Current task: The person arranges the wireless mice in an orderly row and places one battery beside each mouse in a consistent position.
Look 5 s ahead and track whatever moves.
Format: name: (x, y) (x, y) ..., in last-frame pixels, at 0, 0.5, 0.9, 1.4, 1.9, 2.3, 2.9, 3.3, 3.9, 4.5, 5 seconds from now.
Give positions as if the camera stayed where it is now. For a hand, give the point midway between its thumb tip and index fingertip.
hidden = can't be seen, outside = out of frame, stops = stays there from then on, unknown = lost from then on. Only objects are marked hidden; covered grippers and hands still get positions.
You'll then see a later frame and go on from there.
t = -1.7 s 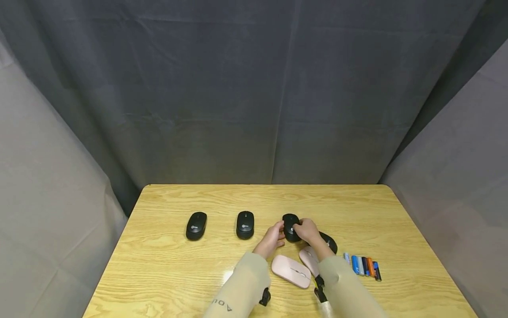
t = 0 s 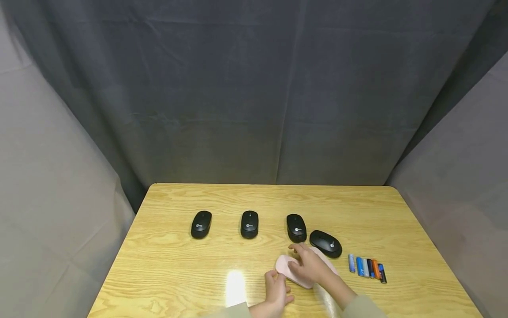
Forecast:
pink wireless mouse: (293, 271) (292, 271) (291, 271) (282, 264) (270, 260) (253, 260) (229, 262) (214, 263) (194, 268) (187, 272) (184, 273)
left hand: (287, 269) (293, 273) (290, 271) (280, 260) (267, 253) (252, 251) (229, 251) (216, 252) (197, 255) (191, 258) (190, 259)
right hand: (295, 251) (297, 258) (296, 258) (290, 251) (279, 248) (267, 249) (245, 252) (232, 253) (213, 259) (205, 264) (203, 265)

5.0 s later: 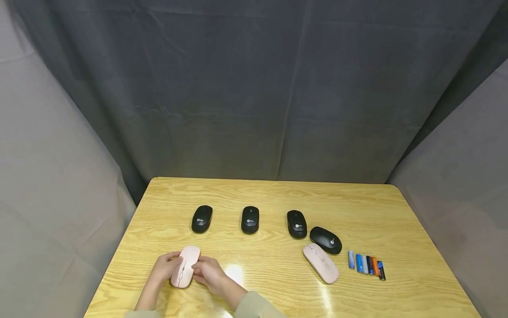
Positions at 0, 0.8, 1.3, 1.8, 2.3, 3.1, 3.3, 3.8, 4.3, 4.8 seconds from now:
left hand: (190, 253) (192, 253) (191, 251) (214, 244) (258, 249) (304, 248) (311, 248) (319, 258) (318, 259) (315, 258)
right hand: (204, 259) (204, 260) (206, 260) (227, 253) (265, 242) (319, 238) (325, 241) (327, 249) stops

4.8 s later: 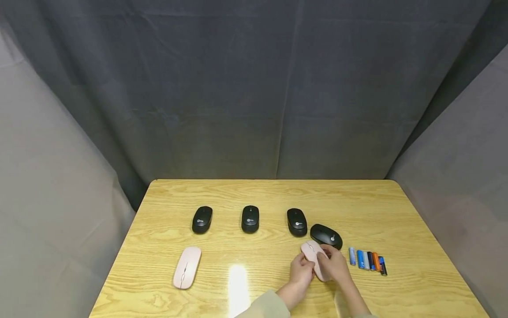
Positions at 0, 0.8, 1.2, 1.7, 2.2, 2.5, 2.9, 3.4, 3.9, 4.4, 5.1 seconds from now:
pink wireless mouse: (316, 260) (291, 255) (272, 254) (257, 258) (251, 262) stops
left hand: (315, 255) (290, 245) (272, 243) (258, 247) (252, 251) (251, 252) (250, 253) (250, 253) (251, 253) (257, 242) (305, 239)
right hand: (326, 247) (303, 246) (286, 245) (272, 248) (266, 253) (265, 254) (264, 256) (264, 256) (265, 256) (272, 250) (316, 224)

